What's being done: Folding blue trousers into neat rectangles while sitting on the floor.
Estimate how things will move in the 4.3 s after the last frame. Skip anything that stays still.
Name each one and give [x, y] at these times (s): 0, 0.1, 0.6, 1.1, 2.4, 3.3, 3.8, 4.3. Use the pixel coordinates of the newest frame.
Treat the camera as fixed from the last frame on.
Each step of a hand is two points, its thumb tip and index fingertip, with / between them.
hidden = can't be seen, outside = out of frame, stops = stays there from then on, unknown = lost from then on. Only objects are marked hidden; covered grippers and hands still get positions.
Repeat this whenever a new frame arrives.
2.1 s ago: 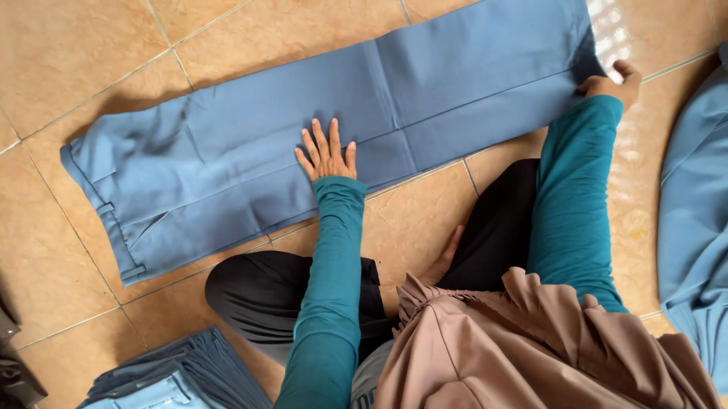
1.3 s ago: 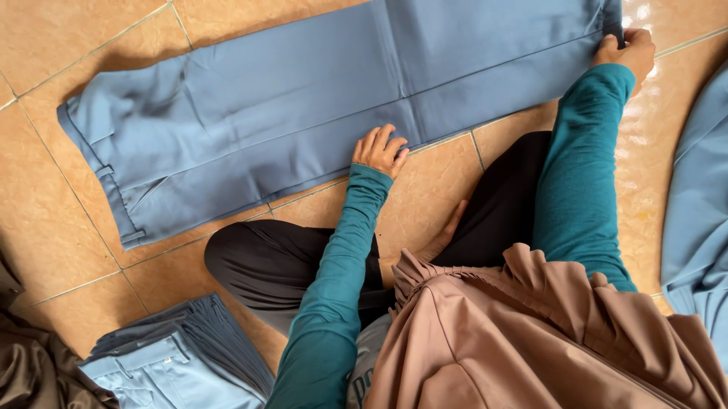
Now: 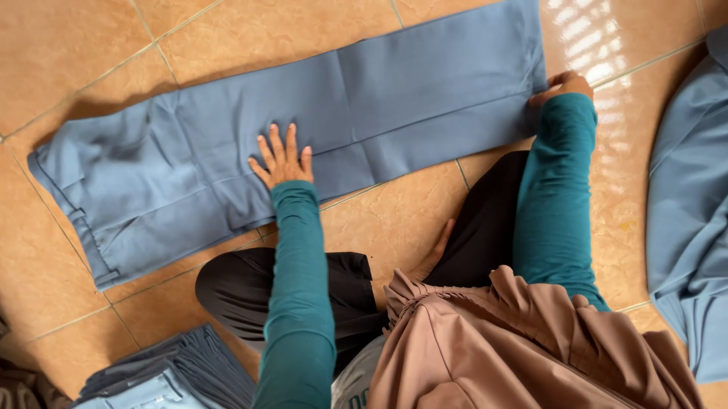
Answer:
blue trousers: [301, 131] [281, 139] [259, 151] [254, 155] [254, 155] [254, 155] [246, 186] [294, 174]
left hand: [308, 149]/[291, 127] [286, 157]/[272, 135] [352, 108]/[334, 80] [355, 89]/[330, 65] [386, 97]/[371, 69] [386, 121]/[363, 101] [397, 169]/[371, 151] [459, 150]/[434, 128]
right hand: [539, 103]/[549, 90] [518, 116]/[528, 106] [394, 118]/[393, 84] [410, 74]/[419, 35] [395, 98]/[392, 69] [435, 73]/[441, 41] [473, 106]/[499, 89] [556, 34]/[544, 25]

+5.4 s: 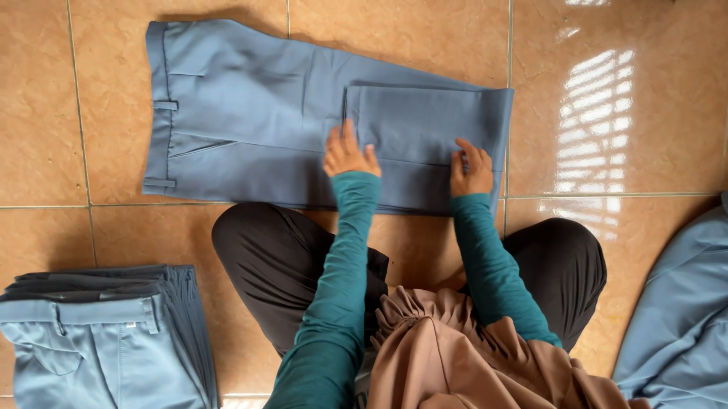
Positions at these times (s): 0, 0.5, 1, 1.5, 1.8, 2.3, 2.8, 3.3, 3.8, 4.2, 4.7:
blue trousers: [313, 125] [324, 131] [324, 131] [324, 131] [324, 131] [342, 140] [431, 139] [401, 126] [392, 126] [431, 124] [428, 127]
left hand: [371, 148]/[351, 120] [393, 147]/[384, 123] [394, 148]/[384, 124] [393, 150]/[384, 126] [401, 172]/[384, 148] [413, 191]/[393, 166] [469, 175]/[478, 171] [348, 151]/[339, 141] [317, 158]/[307, 151] [360, 164]/[346, 163] [345, 170]/[333, 167]
right hand: [453, 155]/[454, 140] [472, 142]/[487, 120] [468, 129]/[489, 105] [454, 164]/[472, 140] [487, 162]/[507, 142] [514, 175]/[522, 158] [548, 152]/[561, 116] [439, 153]/[449, 133] [449, 164]/[453, 148] [496, 157]/[501, 142] [486, 162]/[490, 146]

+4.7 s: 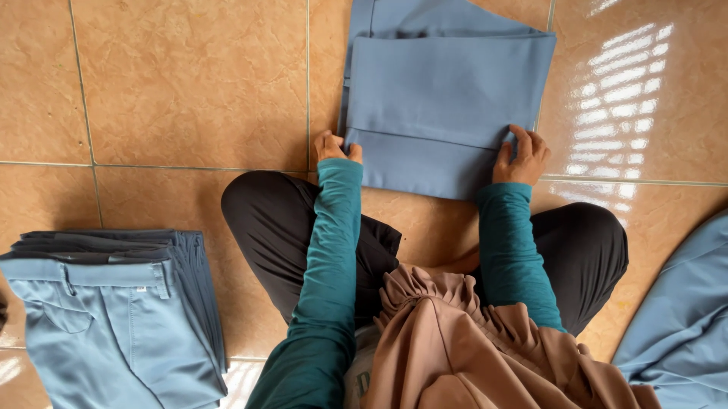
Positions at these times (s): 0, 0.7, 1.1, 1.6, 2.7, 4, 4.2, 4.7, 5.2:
blue trousers: [444, 102] [434, 98] [434, 98] [434, 98] [434, 98] [332, 137] [395, 105] [415, 106] [439, 116]
left hand: [353, 147]/[341, 144] [427, 148]/[428, 122] [429, 145]/[432, 117] [426, 144]/[429, 113] [390, 140]/[378, 115] [377, 141]/[337, 117] [407, 94]/[388, 60] [330, 150]/[315, 130] [417, 156]/[414, 128]
right hand: [504, 144]/[511, 126] [460, 143]/[479, 117] [427, 137]/[440, 105] [498, 52]/[528, 25] [484, 154]/[511, 133] [401, 204]/[414, 185] [430, 191]/[441, 173] [474, 170]/[490, 153] [450, 165]/[464, 138]

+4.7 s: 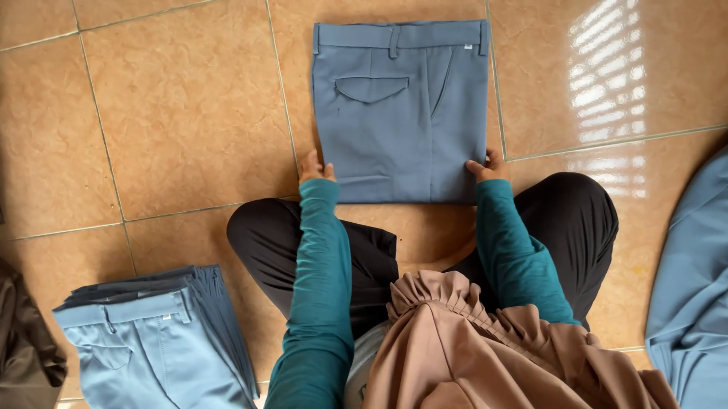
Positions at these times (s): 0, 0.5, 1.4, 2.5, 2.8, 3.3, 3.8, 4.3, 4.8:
blue trousers: [400, 114] [417, 115] [417, 115] [410, 127] [414, 128] [395, 147] [155, 346] outside outside
left hand: [334, 167]/[318, 151] [412, 158]/[404, 133] [387, 129]/[376, 109] [359, 139]/[327, 135] [371, 147]/[345, 152] [339, 146]/[329, 146] unknown
right hand: [469, 164]/[482, 146] [442, 161]/[452, 134] [436, 138]/[446, 109] [456, 131]/[463, 107] [469, 135]/[500, 112] [448, 139]/[453, 135] [220, 358]/[214, 338] outside [220, 330]/[214, 323]

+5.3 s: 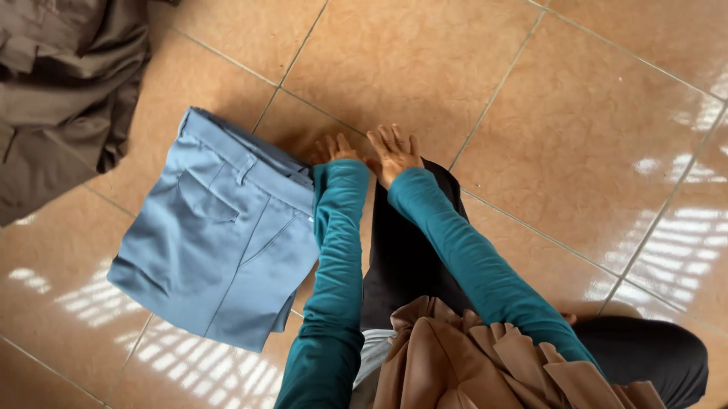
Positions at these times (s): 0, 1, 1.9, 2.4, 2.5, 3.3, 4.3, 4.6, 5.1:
left hand: [361, 156]/[337, 132] [547, 195]/[538, 175] outside outside outside outside outside outside outside
right hand: [364, 160]/[370, 132] [550, 200]/[566, 187] outside outside outside outside outside outside outside

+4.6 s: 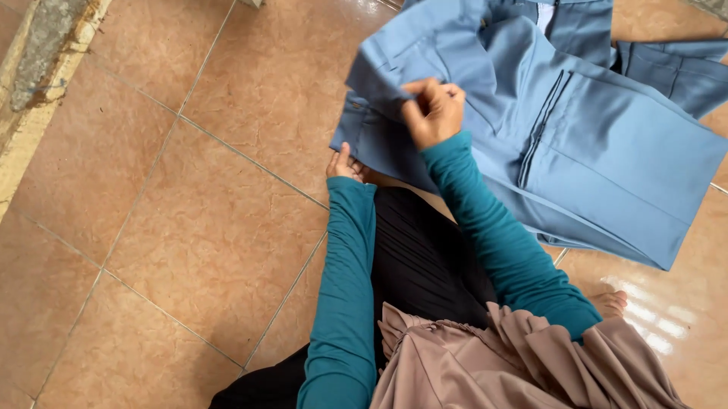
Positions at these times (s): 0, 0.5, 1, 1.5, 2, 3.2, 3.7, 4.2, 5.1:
blue trousers: [523, 142] [500, 133] [413, 157] [336, 175] [341, 168] [303, 226] [265, 286] [237, 310] [215, 341]
left hand: [345, 139]/[347, 146] [345, 159]/[330, 159] [277, 220]/[267, 225] [257, 306]/[251, 314] [279, 268]/[249, 271] [225, 354]/[194, 368] [258, 331]/[232, 330] [242, 345]/[222, 335] [220, 349]/[197, 343]
right hand: [399, 108]/[399, 98] [388, 152]/[402, 117] [311, 198]/[315, 159] [260, 281]/[245, 247] [284, 247]/[274, 215] [285, 297]/[271, 266] [263, 327]/[250, 322] [270, 312]/[248, 316] [380, 200]/[353, 194]

